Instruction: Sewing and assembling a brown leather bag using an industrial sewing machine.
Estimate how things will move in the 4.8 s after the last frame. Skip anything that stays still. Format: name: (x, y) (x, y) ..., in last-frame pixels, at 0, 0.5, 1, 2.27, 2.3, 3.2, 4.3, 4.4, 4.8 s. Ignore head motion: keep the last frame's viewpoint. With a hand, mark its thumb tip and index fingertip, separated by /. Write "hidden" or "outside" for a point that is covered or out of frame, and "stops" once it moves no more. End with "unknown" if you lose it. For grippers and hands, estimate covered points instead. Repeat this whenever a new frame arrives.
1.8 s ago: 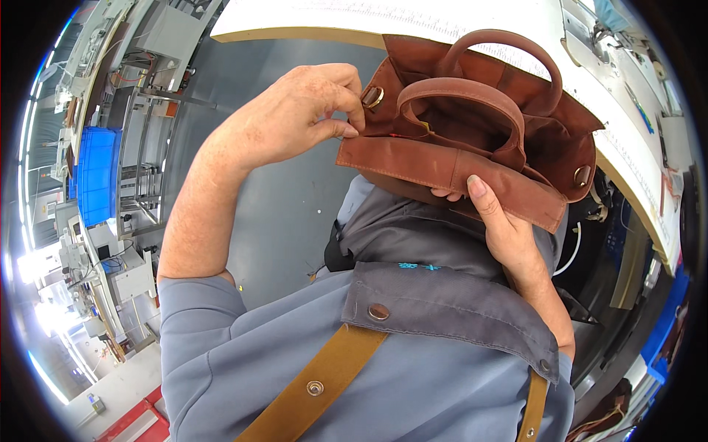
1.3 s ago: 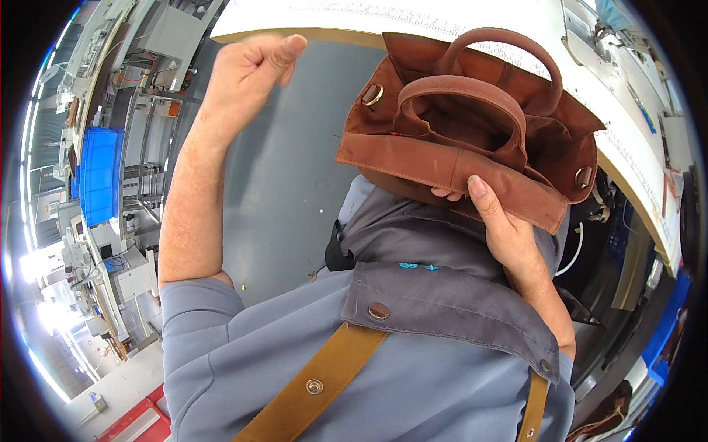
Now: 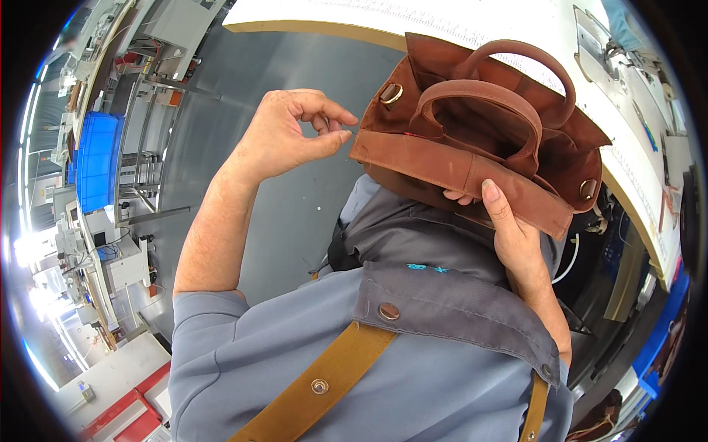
brown leather bag with white lining: (478, 141) (479, 140) (477, 138) (574, 197) (578, 205) (582, 210) (565, 196) (561, 190) (551, 194)
left hand: (335, 138)/(343, 129) (325, 119)/(322, 119) (353, 103)/(346, 103) (563, 189)/(572, 182) (574, 201)/(585, 196) (566, 210)/(585, 218) (517, 227)/(521, 220) (500, 220)/(504, 206) (563, 166)/(583, 155)
right hand: (489, 182)/(460, 178) (493, 182)/(463, 175) (493, 183)/(460, 184) (570, 243)/(575, 233) (574, 248)/(580, 238) (555, 248)/(564, 250) (540, 246)/(555, 238) (535, 251)/(551, 240) (524, 251)/(539, 240)

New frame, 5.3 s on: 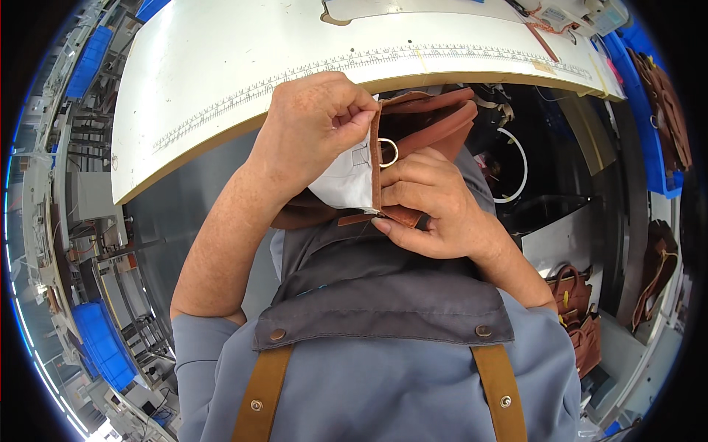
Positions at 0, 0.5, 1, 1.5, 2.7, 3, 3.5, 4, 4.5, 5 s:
brown leather bag with white lining: (376, 157) (372, 155) (372, 156) (370, 158) (361, 175) (351, 175) (346, 176) (348, 174) (356, 169) (368, 169)
left hand: (365, 113)/(368, 107) (338, 123)/(347, 118) (361, 123)/(368, 115) (366, 128)/(370, 95) (363, 211)/(367, 179) (333, 206)/(349, 169) (334, 201)/(338, 192) (330, 198)/(330, 191) (320, 205)/(324, 185) (368, 198)/(369, 183)
right hand: (382, 223)/(386, 207) (381, 226)/(384, 208) (378, 225)/(381, 209) (374, 234)/(374, 217) (382, 182)/(367, 218) (355, 195)/(346, 206) (350, 195)/(340, 210) (348, 196)/(340, 212) (350, 200)/(336, 209) (418, 163)/(415, 149)

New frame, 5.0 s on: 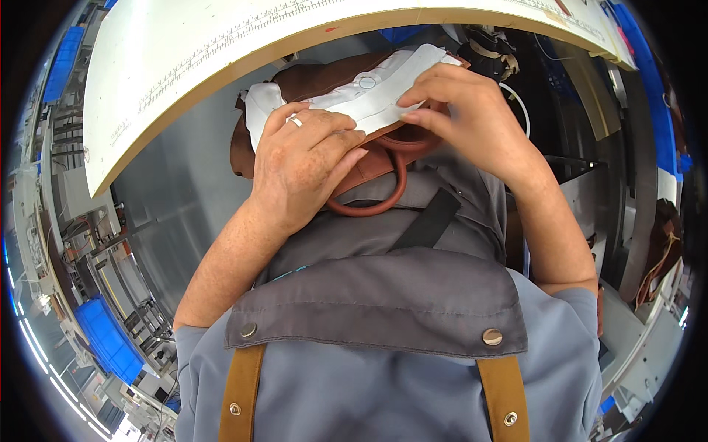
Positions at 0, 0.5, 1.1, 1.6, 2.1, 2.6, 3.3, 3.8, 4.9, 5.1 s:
brown leather bag with white lining: (354, 122) (354, 121) (349, 126) (341, 131) (341, 130) (354, 125) (348, 130) (335, 153) (351, 143) (351, 143)
left hand: (356, 155)/(356, 137) (352, 130)/(351, 124) (337, 118)/(332, 115) (321, 104)/(319, 108) (316, 103)/(317, 106) (309, 103)/(311, 103) (234, 83)/(232, 90) (350, 102)/(344, 74) (337, 73)/(329, 82) (333, 78)/(325, 86)
right hand: (413, 112)/(409, 96) (385, 115)/(378, 108) (389, 86)/(385, 80) (353, 96)/(351, 85) (375, 55)/(375, 52) (453, 74)/(433, 43) (413, 49)/(408, 57) (367, 69)/(367, 80) (411, 64)/(398, 64) (420, 61)/(406, 64)

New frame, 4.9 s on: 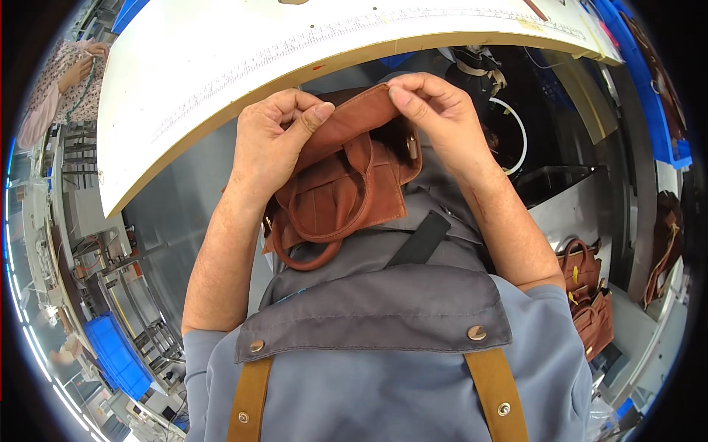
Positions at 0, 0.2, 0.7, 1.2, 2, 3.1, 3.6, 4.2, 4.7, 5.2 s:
brown leather bag with white lining: (343, 171) (343, 171) (344, 170) (349, 168) (350, 168) (344, 169) (334, 169) (349, 153) (336, 159) (337, 153)
blue and green thread snips: hidden hidden hidden hidden hidden hidden hidden outside (436, 25) (442, 120)
left hand: (327, 107)/(321, 115) (324, 111)/(318, 119) (323, 113)/(318, 119) (332, 114)/(325, 124) (333, 118)/(326, 125) (328, 141)/(329, 127) (301, 139)/(308, 133) (356, 146)/(358, 125) (386, 134)/(390, 124) (387, 141)/(387, 133)
right hand: (393, 94)/(382, 94) (401, 89)/(390, 93) (399, 94)/(387, 96) (415, 75)/(406, 82) (395, 92)/(390, 99) (408, 156)/(407, 134) (414, 132)/(417, 112) (523, 0)/outside outside (438, 118)/(433, 113)

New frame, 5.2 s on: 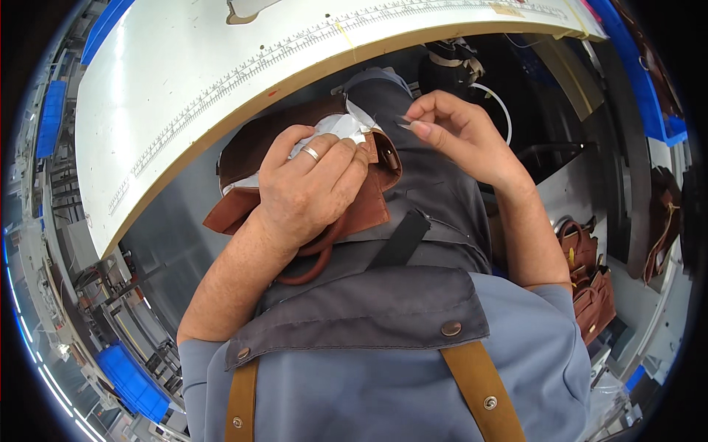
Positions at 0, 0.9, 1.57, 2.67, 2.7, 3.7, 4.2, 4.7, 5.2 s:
brown leather bag with white lining: (308, 177) (308, 178) (321, 183) (313, 182) (314, 180) stops
blue and green thread snips: (416, 125) (401, 109) hidden (426, 181) stops
left hand: (358, 157)/(357, 149) (358, 158)/(365, 145) (350, 133)/(349, 111) (356, 217)/(360, 207) (368, 205)/(372, 196) (359, 160)/(361, 150) (372, 180)/(366, 177) (374, 171)/(372, 168) (365, 167)/(365, 163)
right hand: (411, 125)/(405, 118) (391, 120)/(394, 114) (405, 159)/(387, 144) (397, 197)/(386, 190) (395, 198)/(384, 189) (391, 197)/(381, 181) (390, 198)/(380, 182) stops

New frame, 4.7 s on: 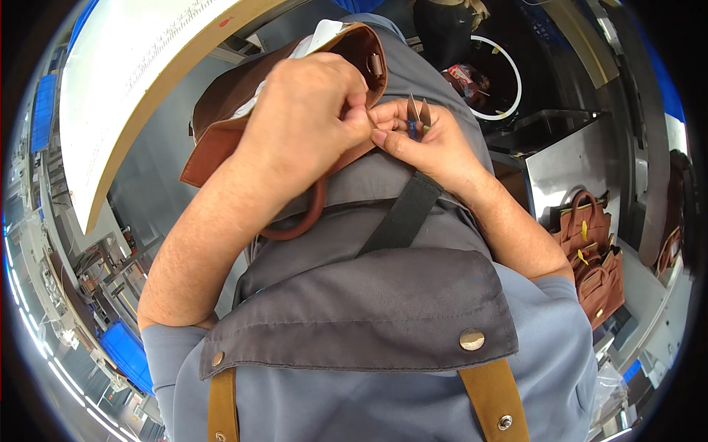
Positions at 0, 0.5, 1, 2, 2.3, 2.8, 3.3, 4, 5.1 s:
brown leather bag with white lining: (290, 116) (288, 118) (292, 111) (289, 123) (292, 123) (287, 133) (290, 117) (282, 130) (281, 125)
blue and green thread snips: (418, 119) (418, 120) (426, 119) (418, 122) (485, 109) (430, 117) (431, 112) hidden outside
left hand: (353, 105)/(350, 100) (341, 99)/(340, 94) (341, 219)/(331, 215) (240, 232)/(231, 226) (237, 240)/(219, 229) (237, 226)/(219, 218) (209, 183)/(203, 181) (189, 183)/(184, 178) (203, 145)/(200, 124)
right hand: (377, 139)/(367, 126) (378, 141)/(366, 128) (384, 134)/(386, 138) (386, 130)/(388, 122) (451, 96)/(459, 94) (406, 121)/(376, 94) (407, 111)/(378, 101) (403, 142)/(377, 129) outside

